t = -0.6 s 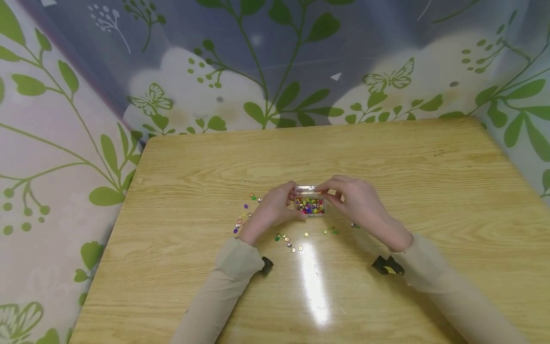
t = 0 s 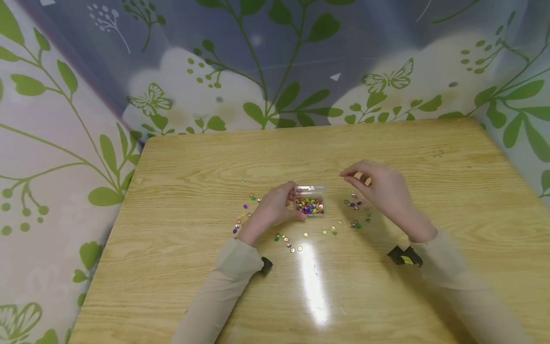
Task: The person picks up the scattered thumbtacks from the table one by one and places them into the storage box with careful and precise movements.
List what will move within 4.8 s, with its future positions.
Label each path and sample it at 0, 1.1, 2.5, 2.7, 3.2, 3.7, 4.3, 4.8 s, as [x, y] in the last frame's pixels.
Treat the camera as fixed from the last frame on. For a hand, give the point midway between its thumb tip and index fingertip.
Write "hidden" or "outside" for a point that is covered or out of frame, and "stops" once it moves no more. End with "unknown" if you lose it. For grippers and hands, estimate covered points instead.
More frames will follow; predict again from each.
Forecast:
small thumbtack: hidden hidden hidden hidden hidden [356, 188] [337, 188] [309, 193]
right hand: [341, 178] [351, 182] [322, 189] [333, 178] [350, 188] [351, 190] [336, 187] [310, 195]

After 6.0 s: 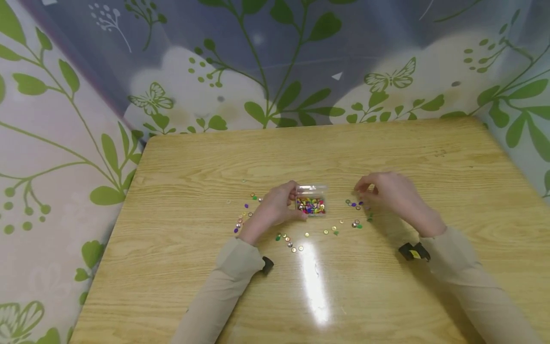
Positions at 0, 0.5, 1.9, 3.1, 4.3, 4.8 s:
small thumbtack: hidden hidden hidden [358, 200] [327, 197] hidden
right hand: [354, 192] [351, 195] [333, 186] [357, 197] [326, 197] [356, 192]

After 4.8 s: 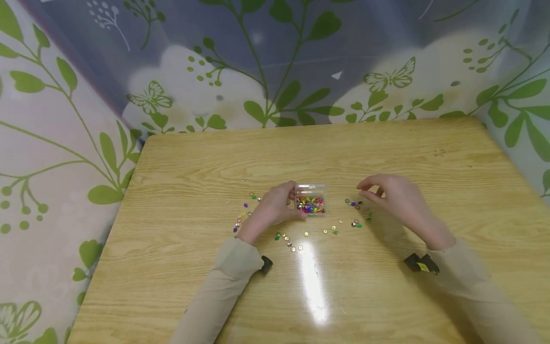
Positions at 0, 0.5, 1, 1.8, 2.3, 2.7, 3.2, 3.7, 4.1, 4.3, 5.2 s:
green thumbtack: [370, 214] [369, 214] [347, 200] [319, 195] hidden hidden hidden hidden hidden hidden hidden
purple thumbtack: [359, 203] [359, 203] [359, 203] [359, 203] [359, 203] [359, 203] [359, 201] [349, 190] [332, 200] [322, 201] hidden
right hand: [355, 191] [365, 216] [347, 199] [317, 195] [334, 192] [359, 195] [355, 201] [347, 193] [332, 199] [324, 200] [339, 189]

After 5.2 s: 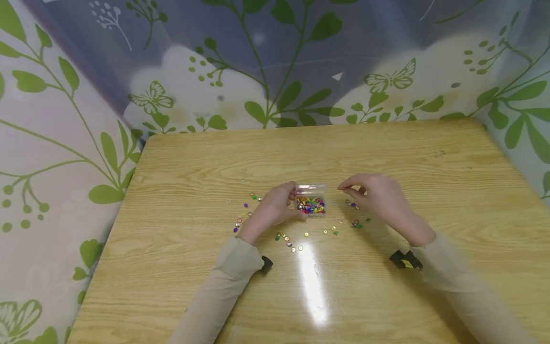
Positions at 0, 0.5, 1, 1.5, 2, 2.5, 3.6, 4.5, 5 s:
gold thumbtack: hidden [366, 209] [363, 209] [355, 202] [328, 201] [326, 200] hidden hidden hidden
green thumbtack: [368, 220] [368, 220] [368, 220] [368, 220] hidden hidden [365, 219] [367, 217] [362, 200]
right hand: [339, 190] [362, 205] [360, 208] [352, 203] [327, 201] [326, 199] [360, 218] [363, 215] [357, 204]

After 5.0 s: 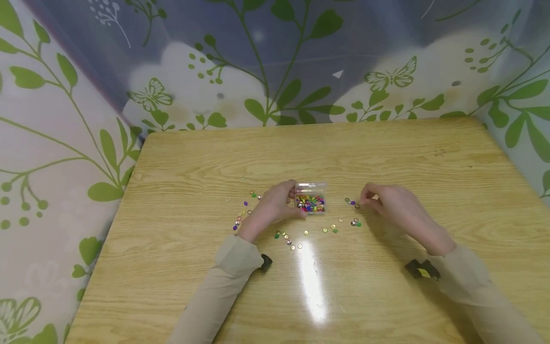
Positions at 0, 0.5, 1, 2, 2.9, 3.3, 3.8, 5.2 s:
green thumbtack: [362, 199] [318, 201] hidden hidden hidden hidden hidden hidden
silver thumbtack: [357, 205] hidden hidden [357, 204] [322, 199] [318, 197] hidden hidden
blue thumbtack: [353, 203] [353, 203] [353, 203] [353, 203] [353, 203] [353, 203] [353, 203] [328, 198]
right hand: [357, 202] [320, 200] [316, 195] [353, 202] [322, 199] [321, 198] [343, 191] [327, 195]

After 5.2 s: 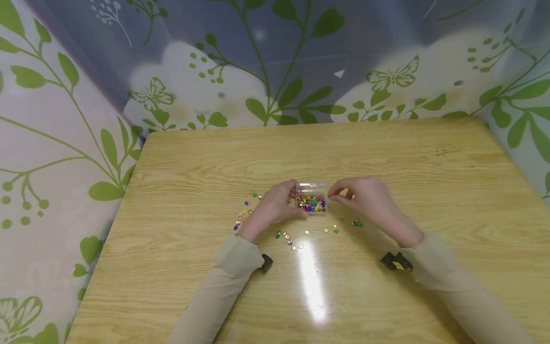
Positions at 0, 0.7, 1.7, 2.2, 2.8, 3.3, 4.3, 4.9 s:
blue thumbtack: [329, 198] [313, 192] hidden hidden hidden hidden hidden hidden
green thumbtack: [348, 200] [348, 200] [348, 200] [347, 198] [337, 189] [312, 192] hidden hidden
right hand: [328, 195] [312, 191] [346, 192] [344, 194] [335, 190] [313, 193] [340, 185] [345, 201]

